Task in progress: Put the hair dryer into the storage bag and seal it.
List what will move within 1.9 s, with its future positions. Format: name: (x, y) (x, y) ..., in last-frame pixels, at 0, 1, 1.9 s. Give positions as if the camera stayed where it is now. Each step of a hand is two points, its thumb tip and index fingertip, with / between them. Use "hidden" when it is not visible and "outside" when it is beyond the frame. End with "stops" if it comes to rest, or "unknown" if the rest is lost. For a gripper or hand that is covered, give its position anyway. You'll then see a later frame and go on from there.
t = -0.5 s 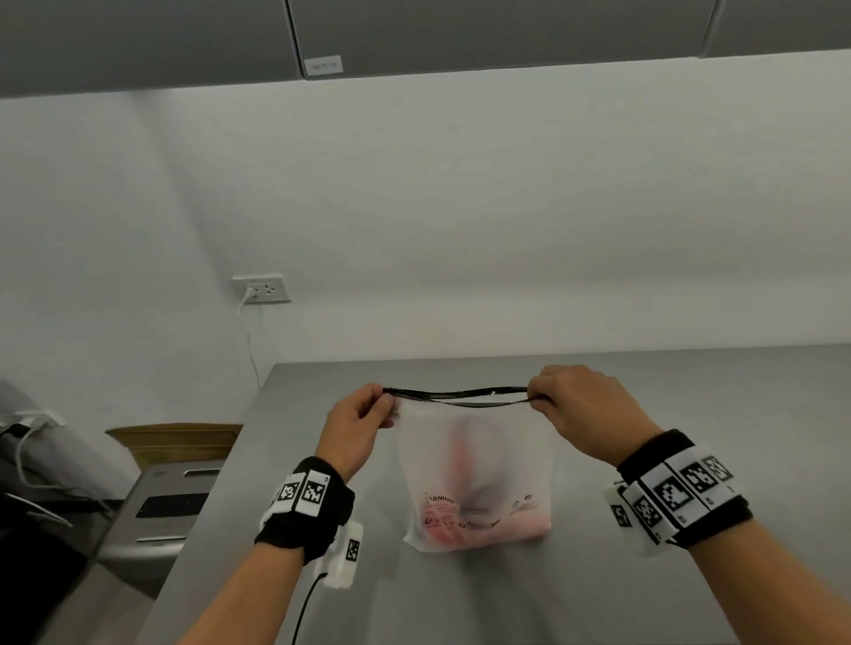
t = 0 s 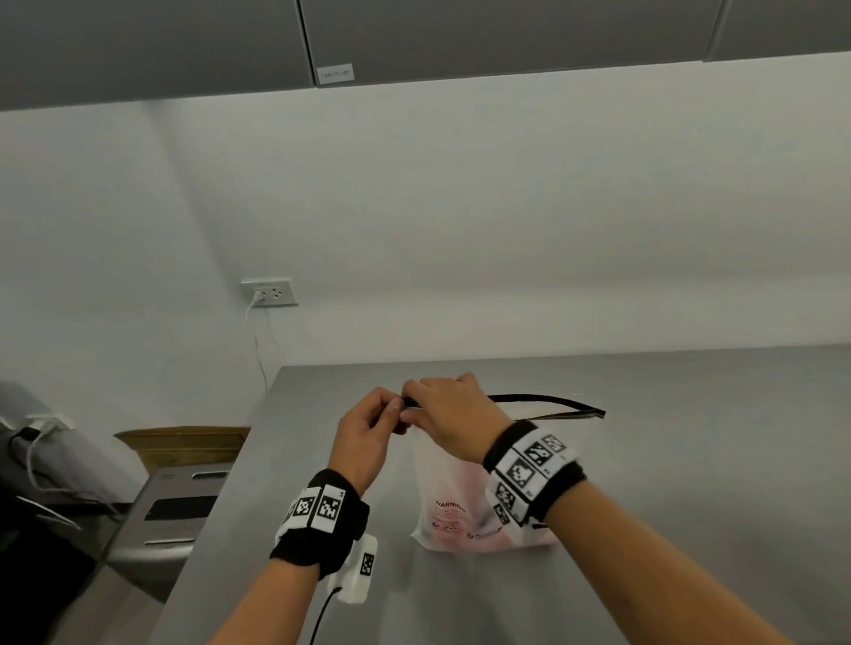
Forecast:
translucent zip storage bag with pink hair dryer inside: (476, 479) (458, 489) (496, 542)
left hand: (397, 403)/(406, 416) (404, 405)/(415, 413) (462, 609)/(483, 559)
right hand: (405, 411)/(413, 409) (444, 476)/(446, 433) (603, 590)/(604, 594)

